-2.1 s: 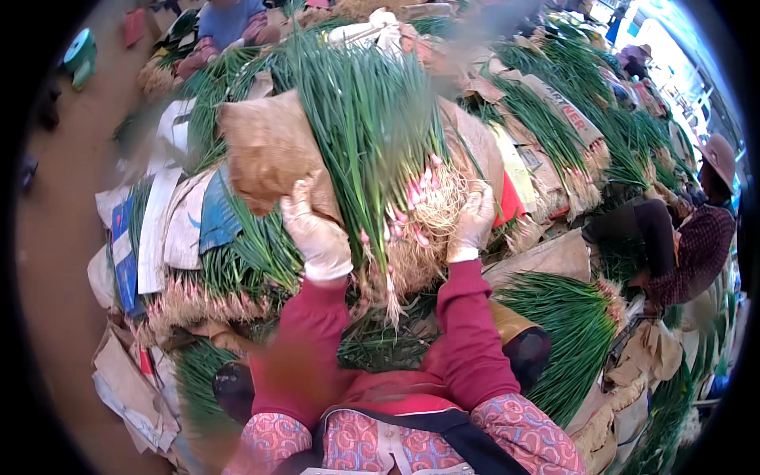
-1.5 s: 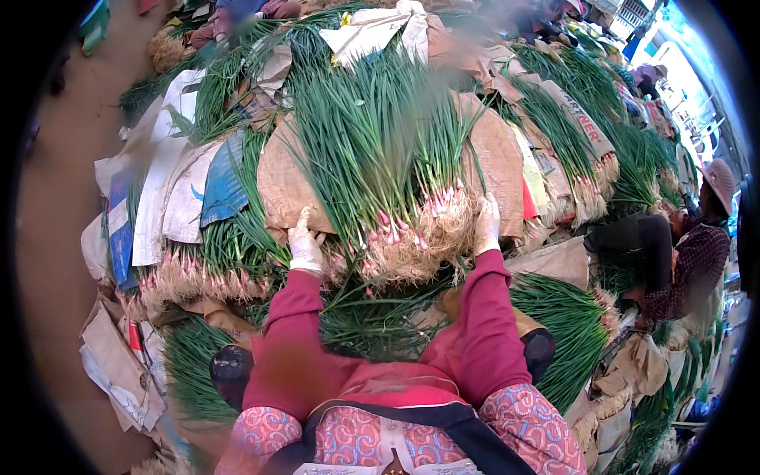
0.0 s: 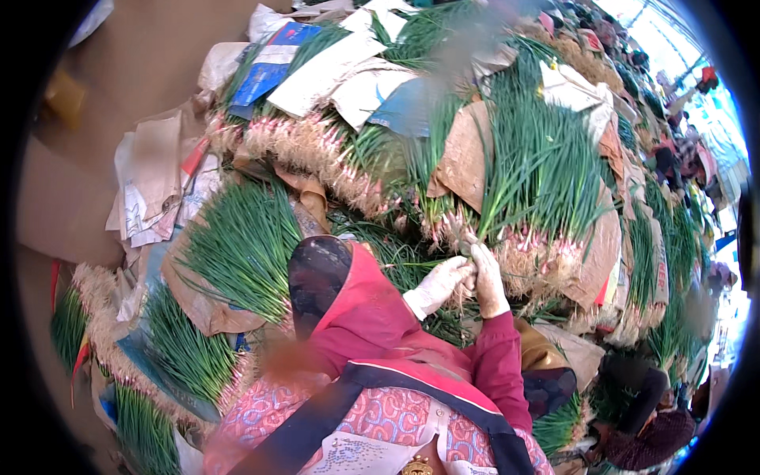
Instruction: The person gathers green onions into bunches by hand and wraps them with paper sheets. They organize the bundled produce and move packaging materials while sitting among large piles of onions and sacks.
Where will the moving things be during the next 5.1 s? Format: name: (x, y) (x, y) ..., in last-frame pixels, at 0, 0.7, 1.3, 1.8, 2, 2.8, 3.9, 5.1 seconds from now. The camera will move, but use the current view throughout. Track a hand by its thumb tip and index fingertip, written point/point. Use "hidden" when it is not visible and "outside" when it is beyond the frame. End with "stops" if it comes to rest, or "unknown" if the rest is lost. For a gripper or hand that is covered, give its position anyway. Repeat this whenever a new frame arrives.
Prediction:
small bunch of green onions: (465, 243) (470, 248) (462, 242) (409, 206) (387, 195) (402, 185) (458, 225) (466, 221)
handful of green onions: (435, 196) (435, 196) (435, 196) (435, 196) (439, 207) (501, 139) hidden hidden
left hand: (470, 269)/(477, 270) (452, 272)/(455, 286) (450, 266)/(454, 273) (407, 237)/(413, 238) (396, 236)/(402, 236) (402, 234)/(408, 231) (464, 265)/(472, 262) (472, 269)/(479, 264)
right hand: (477, 247)/(467, 237) (466, 251)/(452, 263) (460, 252)/(459, 258) (426, 283)/(439, 290) (428, 223)/(448, 211) (520, 167)/(534, 139) (551, 224)/(556, 230) (564, 230)/(573, 226)

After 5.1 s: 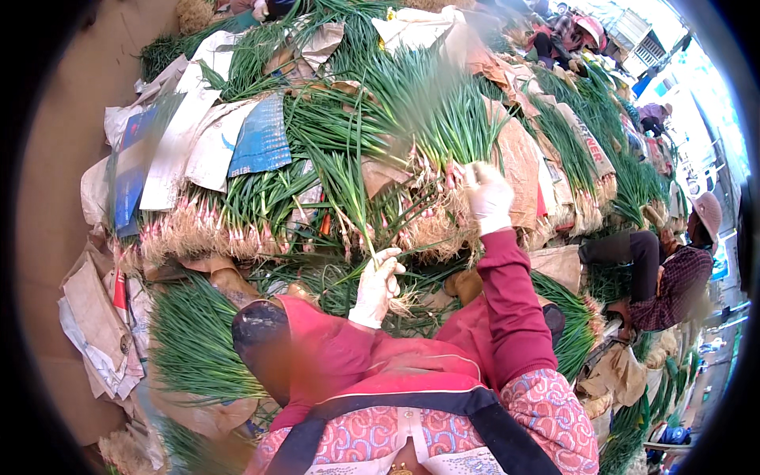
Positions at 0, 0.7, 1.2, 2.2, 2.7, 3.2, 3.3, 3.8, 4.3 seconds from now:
small bunch of green onions: (361, 220) (394, 229) (383, 231) (374, 228) (361, 224) (356, 222) (356, 223) (361, 236) (352, 233)
left hand: (392, 261)/(396, 252) (406, 266)/(414, 264) (393, 266)/(398, 267) (386, 265)/(397, 264) (379, 263)/(386, 266) (392, 263)/(398, 260) (393, 263)/(398, 260) (395, 268)/(402, 263) (382, 263)/(390, 261)
right hand: (465, 172)/(473, 163) (409, 284)/(404, 293) (397, 243)/(394, 256) (393, 233)/(385, 242) (406, 270)/(417, 277) (479, 204)/(479, 200) (477, 205)/(476, 202) (411, 269)/(414, 262) (388, 236)/(385, 241)

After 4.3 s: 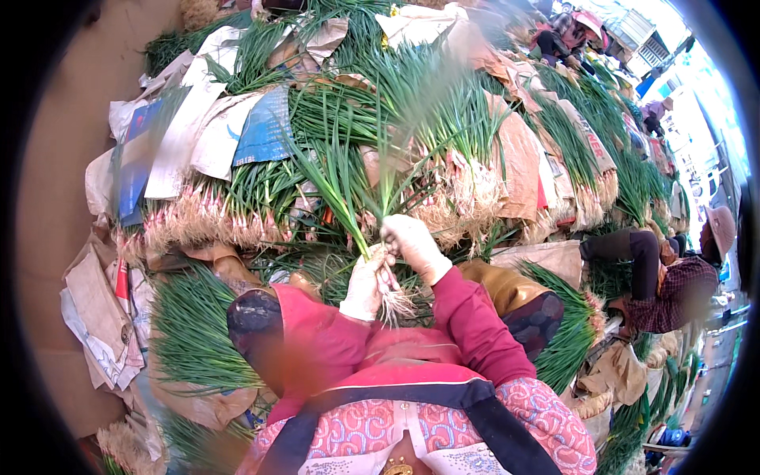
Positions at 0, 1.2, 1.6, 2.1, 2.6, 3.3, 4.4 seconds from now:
small bunch of green onions: (354, 220) (343, 210) (364, 218) (341, 217) (328, 210) (329, 213) (334, 221)
left hand: (383, 250)/(392, 248) (375, 241)/(381, 231) (395, 250)/(399, 244) (372, 243)/(380, 242) (362, 241)/(366, 226) (366, 242)/(369, 229) (376, 249)/(373, 246)
right hand: (390, 223)/(387, 228) (444, 194)/(440, 199) (402, 265)/(406, 267) (395, 220)/(394, 229) (437, 152)/(446, 153) (430, 152)/(438, 154) (424, 236)/(418, 244)

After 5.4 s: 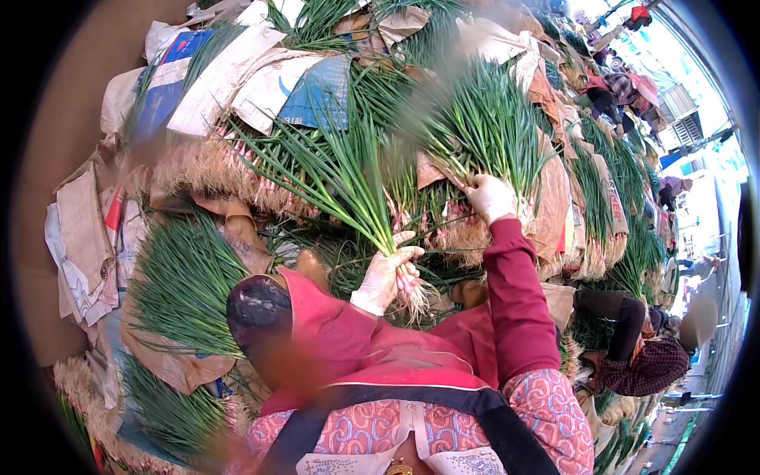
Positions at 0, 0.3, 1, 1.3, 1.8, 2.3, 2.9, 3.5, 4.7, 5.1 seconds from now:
small bunch of green onions: (368, 208) (370, 211) (374, 218) (365, 219) (359, 220) (366, 220) (369, 219) (369, 210) (375, 216) (334, 212)
left hand: (408, 250)/(412, 234) (410, 250)/(411, 236) (409, 248)/(410, 248) (397, 253)/(399, 255) (389, 249)/(395, 242) (402, 256)/(401, 250) (398, 259)/(397, 256) (405, 252)/(406, 233) (404, 252)/(402, 248) (362, 252)/(359, 231)
right hand: (467, 188)/(470, 186) (462, 211)/(463, 207) (417, 227)/(406, 233) (423, 221)/(422, 237) (427, 220)/(428, 215) (421, 260)/(426, 256) (408, 238)/(408, 247) (472, 166)/(489, 160) (412, 241)/(414, 237) (432, 172)/(432, 174)

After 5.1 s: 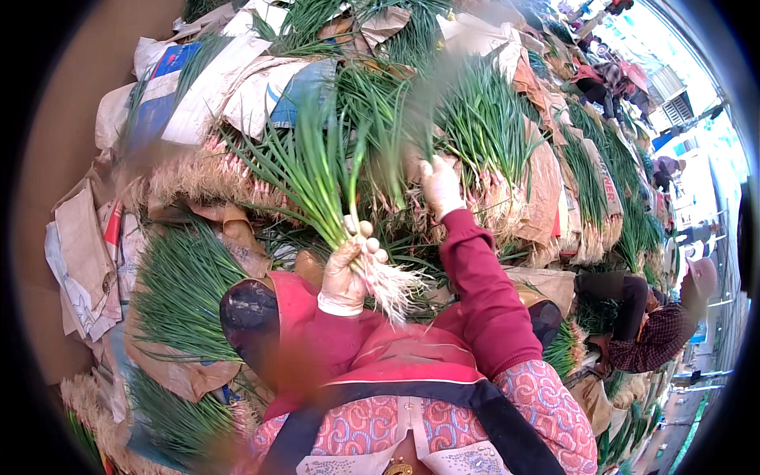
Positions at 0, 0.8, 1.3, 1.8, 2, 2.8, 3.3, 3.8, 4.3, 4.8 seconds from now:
small bunch of green onions: (325, 208) (377, 206) (366, 203) (372, 204) (373, 203) (369, 212) (370, 219) (335, 205) (352, 199) (353, 203)
left hand: (355, 245)/(351, 225) (411, 253)/(415, 231) (400, 247)/(402, 228) (404, 247)/(405, 227) (407, 247)/(407, 228) (403, 251)/(401, 245) (409, 266)/(403, 254) (357, 239)/(364, 206) (377, 238)/(383, 207) (396, 249)/(399, 221)
right hand: (421, 166)/(421, 168) (473, 171)/(481, 162) (432, 188)/(436, 183) (489, 173)/(491, 176) (484, 187)/(481, 189) (415, 220)/(414, 231) (404, 210)/(412, 185) (475, 208)/(466, 207) (506, 204)/(511, 199) (444, 177)/(448, 170)

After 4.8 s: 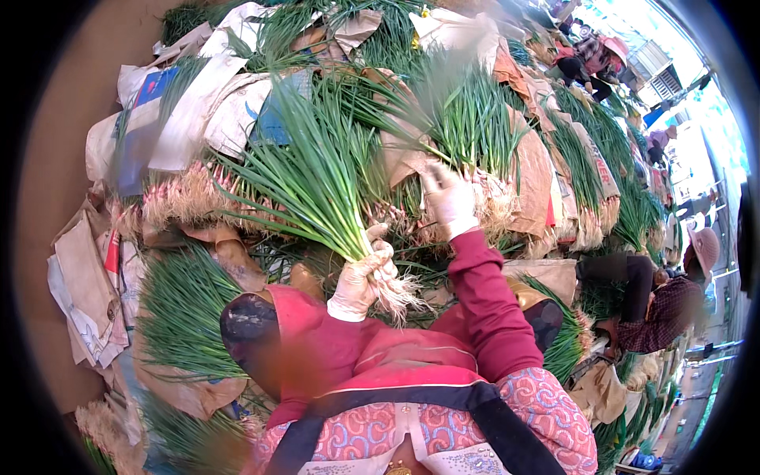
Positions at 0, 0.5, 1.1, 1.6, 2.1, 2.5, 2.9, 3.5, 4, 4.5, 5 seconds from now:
small bunch of green onions: (335, 214) (347, 213) (358, 223) (354, 222) (358, 225) (332, 219) (336, 225) (350, 224) (350, 225) (359, 214) (361, 217)
left hand: (381, 256)/(383, 228) (391, 254)/(391, 230) (400, 251)/(397, 246) (391, 251)/(388, 246) (397, 255)/(394, 250) (370, 253)/(366, 240) (380, 257)/(382, 236) (394, 264)/(391, 253) (390, 265)/(387, 251) (395, 255)/(399, 233) (396, 255)/(399, 235)
right hand: (427, 178)/(430, 170) (473, 162)/(472, 164) (416, 257)/(417, 250) (396, 224)/(400, 235) (414, 213)/(427, 209) (434, 184)/(430, 187) (434, 214)/(436, 217) (400, 228)/(391, 230) (427, 209)/(423, 218) (472, 181)/(477, 174) (491, 196)/(484, 192)

